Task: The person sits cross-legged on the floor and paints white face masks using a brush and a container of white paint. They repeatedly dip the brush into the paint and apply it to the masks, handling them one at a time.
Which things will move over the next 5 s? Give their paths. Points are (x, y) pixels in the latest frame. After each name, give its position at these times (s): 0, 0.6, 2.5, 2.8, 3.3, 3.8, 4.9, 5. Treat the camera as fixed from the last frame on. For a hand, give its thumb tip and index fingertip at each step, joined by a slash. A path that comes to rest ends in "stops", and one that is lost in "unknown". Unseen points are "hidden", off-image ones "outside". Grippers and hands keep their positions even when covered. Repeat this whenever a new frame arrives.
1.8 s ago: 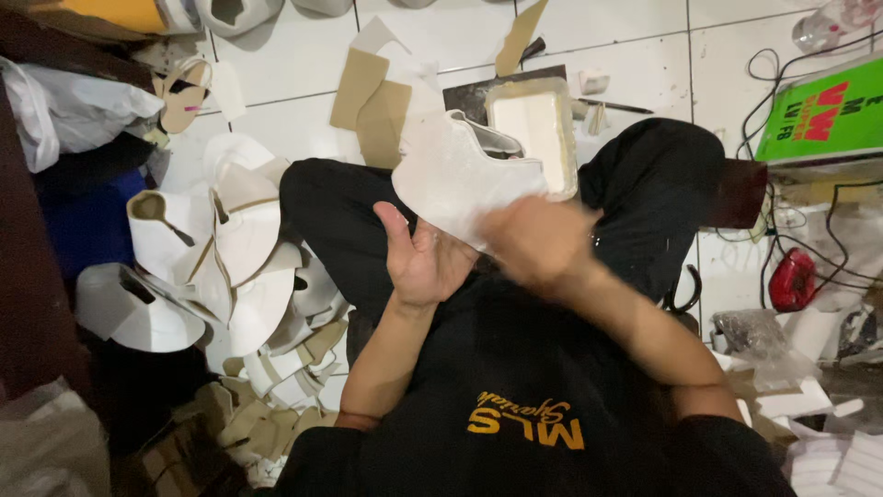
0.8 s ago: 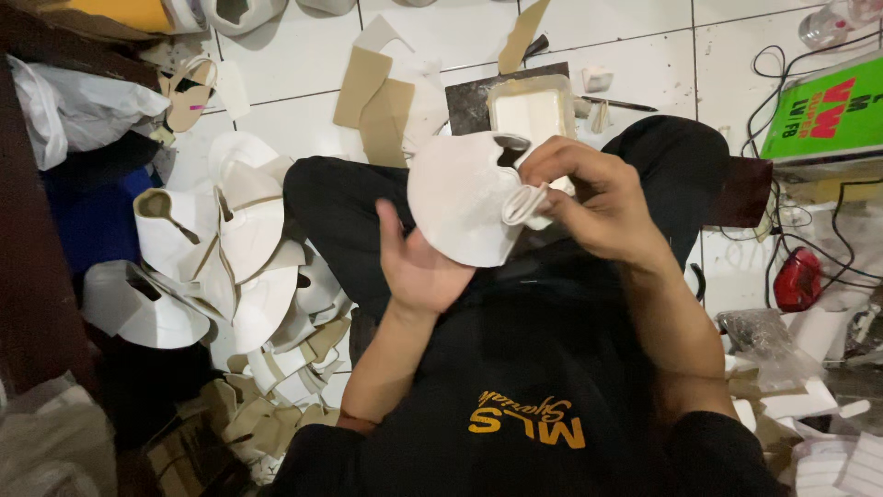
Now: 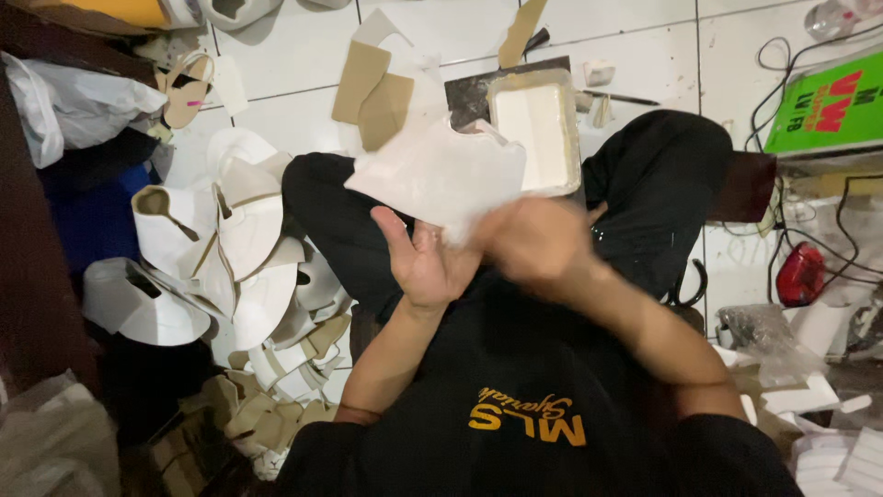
rolled white cloth applicator: (465, 232) (498, 145) hidden (559, 99) (546, 135) (575, 149) (514, 172) (524, 167)
white mask-like shoe upper: (444, 173) (443, 179) outside hidden hidden hidden hidden hidden
white mask-like shoe upper: (250, 214) (250, 214) (250, 214) (250, 214) (241, 208) (295, 157) (449, 190) (448, 194)
left hand: (385, 219)/(439, 163) (407, 248)/(464, 189) (303, 201)/(318, 196) (172, 257)/(154, 248) (255, 167)/(213, 166) (291, 192)/(264, 175) (419, 205)/(404, 192) (412, 206)/(399, 189)
right hand: (499, 194)/(504, 192) (505, 165)/(510, 156) unknown

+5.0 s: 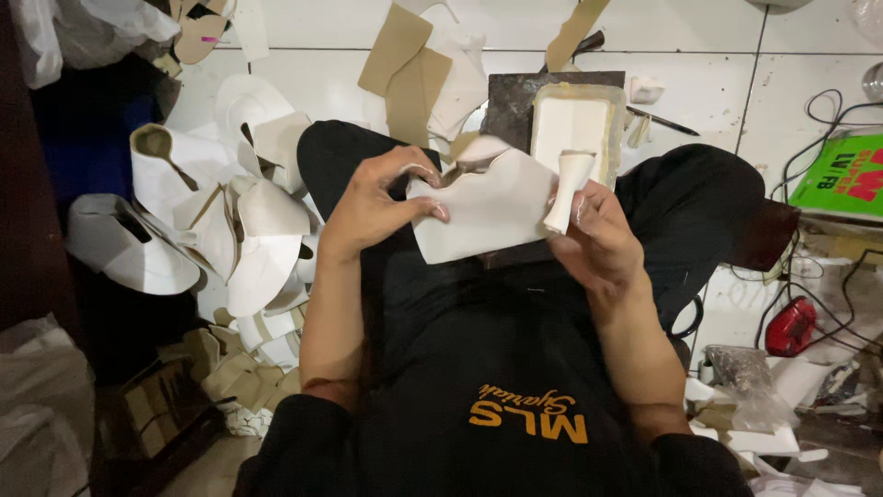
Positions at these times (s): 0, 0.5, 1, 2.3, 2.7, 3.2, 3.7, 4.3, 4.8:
rolled white cloth applicator: (567, 191) (601, 162) (584, 193) (573, 191) (578, 205) (616, 179) (558, 152) (510, 213) (578, 125)
white mask-like shoe upper: (483, 203) (519, 152) (425, 133) (399, 146) (414, 146) (422, 143) (462, 161) (460, 159) (480, 172)
left hand: (447, 214)/(437, 193) (403, 180)/(435, 195) (395, 169)/(415, 130) (395, 160)/(421, 126) (437, 162)/(427, 117) (414, 172)/(449, 140) (443, 190)/(507, 161) (438, 187)/(505, 155) (445, 189)/(513, 161)
right hand: (577, 209)/(554, 218) (622, 175)/(597, 176) (591, 198)/(568, 192) (579, 208)/(588, 201) (579, 220)/(591, 218) (617, 194)/(629, 196) (573, 195)/(570, 191) (532, 226)/(534, 219) (570, 172)/(575, 159)

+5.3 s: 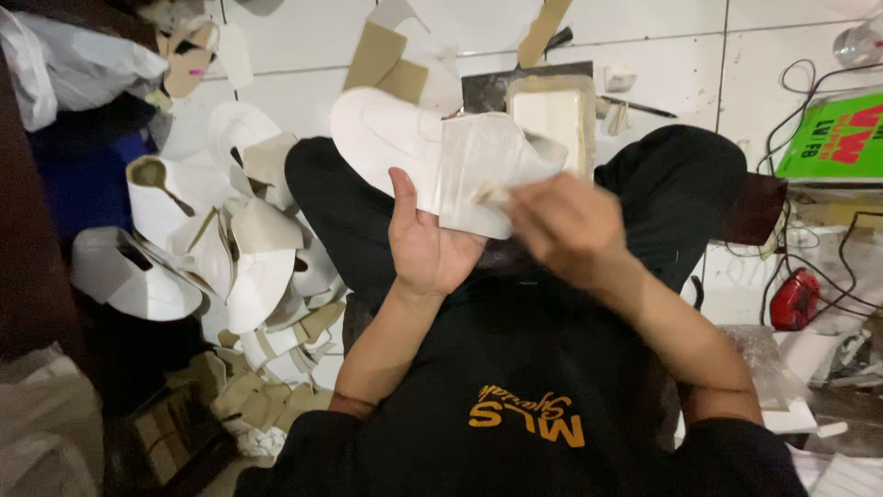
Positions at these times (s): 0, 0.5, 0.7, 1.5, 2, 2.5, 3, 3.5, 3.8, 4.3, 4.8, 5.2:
rolled white cloth applicator: (494, 199) (525, 150) (463, 230) (518, 206) (467, 226) (517, 158) (506, 165) (518, 178) (490, 209) (537, 208) (493, 233) (563, 123)
white mask-like shoe upper: (441, 163) (452, 170) (446, 163) (457, 174) (460, 177) (459, 182) (452, 181) (456, 185) (455, 179) (455, 186) (449, 175) (378, 153)
left hand: (396, 182)/(454, 145) (423, 192)/(486, 158) (400, 187)/(458, 153) (424, 196)/(470, 166) (390, 189)/(461, 142) (404, 199)/(464, 158) (391, 199)/(481, 151) (385, 196)/(463, 154) (389, 196)/(464, 148) (377, 167)/(448, 126) (354, 206)/(390, 196) (383, 184)/(369, 138)
right hand: (515, 218)/(519, 203) (534, 167)/(540, 153) (507, 232)/(511, 223) (525, 212)/(527, 198) (492, 229)/(486, 220) (539, 169)/(538, 160) (514, 195)/(511, 184) (532, 185)/(540, 175) (506, 211)/(511, 203) (544, 212)/(540, 201) (512, 232)/(502, 223) (564, 133)/(574, 125)

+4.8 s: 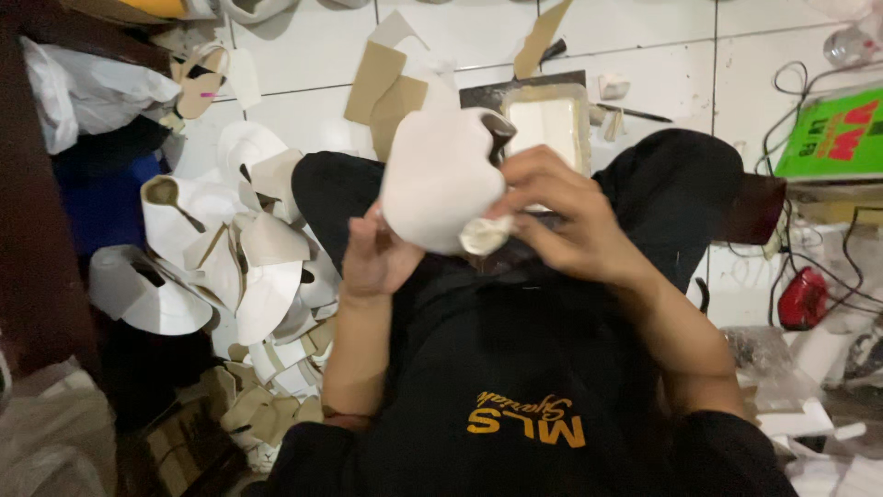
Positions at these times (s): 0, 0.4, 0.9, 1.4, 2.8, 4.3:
rolled white cloth applicator: (486, 233) (555, 127) (562, 147) (553, 187) (486, 187) (468, 204)
white mask-like shoe upper: (441, 179) (375, 163) (376, 167) (415, 163) (465, 167) (479, 163)
left hand: (353, 214)/(387, 203) (380, 192)/(366, 150) (394, 206)/(373, 159) (386, 183)/(405, 139) (410, 220)/(475, 174) (429, 202)/(478, 166)
right hand: (504, 231)/(495, 223) (557, 137)/(566, 128) (562, 164)/(570, 155) (558, 201)/(571, 196) (488, 195)/(493, 191) (491, 211)/(491, 208)

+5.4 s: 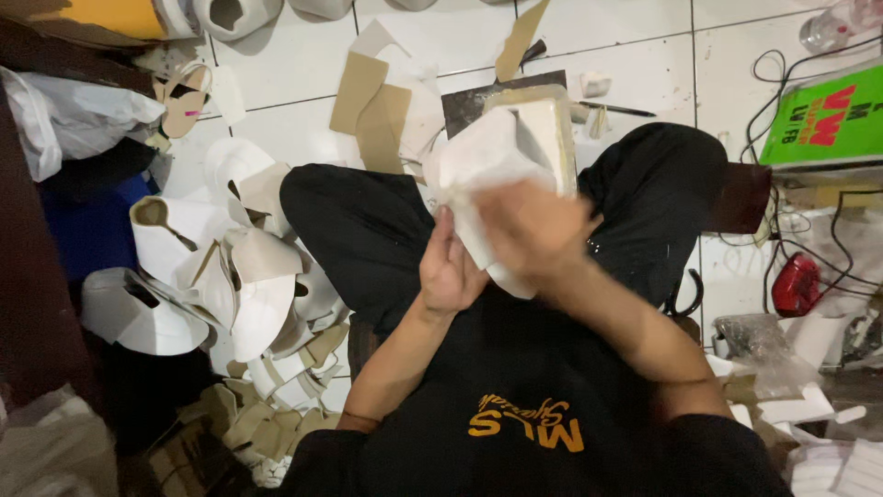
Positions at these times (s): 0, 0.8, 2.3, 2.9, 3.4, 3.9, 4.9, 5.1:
rolled white cloth applicator: (455, 203) (502, 202) (513, 283) (491, 231) (567, 178) (482, 266) (512, 180) (515, 183)
white mask-like shoe upper: (483, 173) (471, 187) (503, 197) (473, 191) (484, 221) (503, 194) (455, 176) (450, 174)
left hand: (454, 236)/(473, 202) (410, 218)/(461, 177) (457, 247)/(494, 205) (413, 234)/(481, 190) (430, 224)/(468, 189) (421, 206)/(509, 168) (443, 227)/(482, 182) (441, 216)/(460, 177)
right hand: (477, 206)/(478, 204) (514, 219)/(516, 223) (527, 292)/(526, 286) (503, 251)/(502, 244) (574, 201)/(575, 197) (511, 266)/(513, 265) (520, 192)/(524, 176) (525, 185)/(522, 174)

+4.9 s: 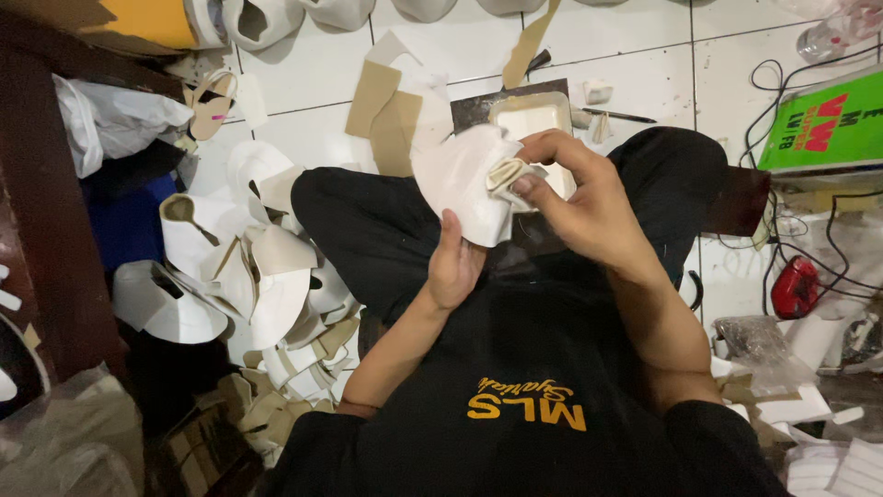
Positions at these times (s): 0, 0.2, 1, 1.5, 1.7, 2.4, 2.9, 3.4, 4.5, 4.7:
rolled white cloth applicator: (510, 179) (514, 182) (497, 171) (450, 220) (489, 154) outside outside (611, 152) (590, 163) (502, 194)
white mask-like shoe upper: (462, 179) (458, 177) (443, 166) (442, 167) (434, 162) (556, 29) outside stops
white mask-like shoe upper: (280, 284) (280, 284) (280, 284) (280, 284) (280, 284) (280, 284) (280, 284) (280, 284) (219, 263) (245, 212)
left hand: (448, 224)/(485, 183) (447, 213)/(465, 178) (388, 212)/(435, 150) (380, 209)/(426, 156) (399, 194)/(434, 146) (392, 177)/(395, 183) (356, 187)/(369, 201) (238, 254)/(277, 248) (222, 278)/(194, 268) (247, 235)/(199, 222)
right hand: (518, 191)/(521, 176) (522, 184)/(519, 174) (502, 188)/(499, 192) (464, 222)/(461, 213) (495, 158)/(495, 147) unknown

